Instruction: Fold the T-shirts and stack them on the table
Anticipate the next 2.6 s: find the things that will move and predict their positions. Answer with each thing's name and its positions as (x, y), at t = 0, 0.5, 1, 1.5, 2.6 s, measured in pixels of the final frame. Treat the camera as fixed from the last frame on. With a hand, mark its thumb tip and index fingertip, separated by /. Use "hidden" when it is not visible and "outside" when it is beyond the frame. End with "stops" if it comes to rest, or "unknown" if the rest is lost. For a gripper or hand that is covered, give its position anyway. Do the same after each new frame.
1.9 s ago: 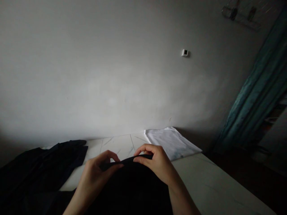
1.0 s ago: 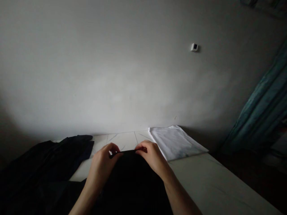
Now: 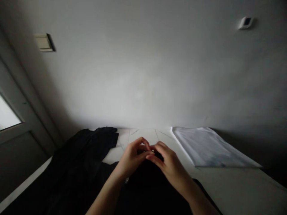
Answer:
black T-shirt with light collar tape: (148, 192) (140, 201) (140, 198) (154, 171) (152, 177)
left hand: (155, 153)/(148, 151) (117, 173)/(120, 166) (120, 159)/(122, 158) (146, 143)/(145, 139) (153, 162)/(144, 149)
right hand: (147, 155)/(147, 154) (160, 146)/(161, 153) (153, 150)/(153, 151) (159, 138)/(157, 143) (149, 154)/(146, 157)

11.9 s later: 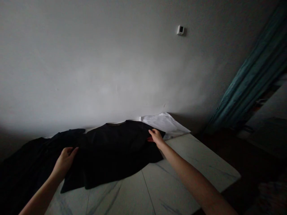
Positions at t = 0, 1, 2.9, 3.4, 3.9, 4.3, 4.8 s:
black T-shirt with light collar tape: (114, 154) (115, 152) (122, 181) (121, 173) (121, 167) (120, 156) (121, 157)
left hand: (79, 146)/(75, 150) (68, 186)/(68, 179) unknown
right hand: (148, 130)/(147, 132) (157, 154)/(154, 150) outside unknown

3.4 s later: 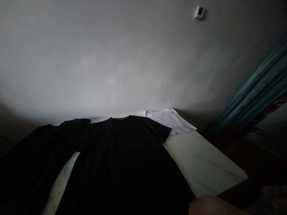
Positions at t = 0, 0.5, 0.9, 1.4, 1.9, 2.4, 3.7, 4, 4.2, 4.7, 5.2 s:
black T-shirt with light collar tape: (124, 163) (123, 157) (122, 148) (124, 148) (124, 160) (124, 171) (122, 167) stops

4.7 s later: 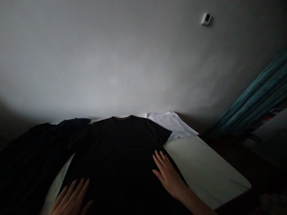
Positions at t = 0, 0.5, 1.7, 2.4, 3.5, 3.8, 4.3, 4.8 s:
black T-shirt with light collar tape: (122, 167) (122, 167) (119, 143) (120, 144) (118, 156) (120, 156) (129, 145) hidden
left hand: (88, 200)/(90, 178) (118, 134)/(117, 128) (98, 123)/(97, 122) (82, 128)/(81, 128) (64, 137)/(63, 136) (91, 129)/(94, 124) unknown
right hand: (153, 169)/(151, 156) (125, 130)/(127, 124) (104, 126)/(104, 121) (102, 125)/(105, 120) (85, 143)/(89, 134) (87, 143)/(89, 132) (148, 123)/(148, 120) unknown

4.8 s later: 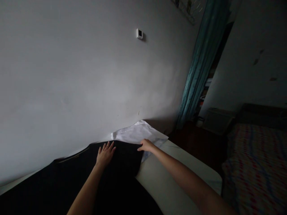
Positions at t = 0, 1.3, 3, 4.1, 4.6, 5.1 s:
black T-shirt with light collar tape: hidden outside outside outside (104, 207) hidden
left hand: (114, 150)/(115, 144) (89, 184)/(87, 170) outside unknown

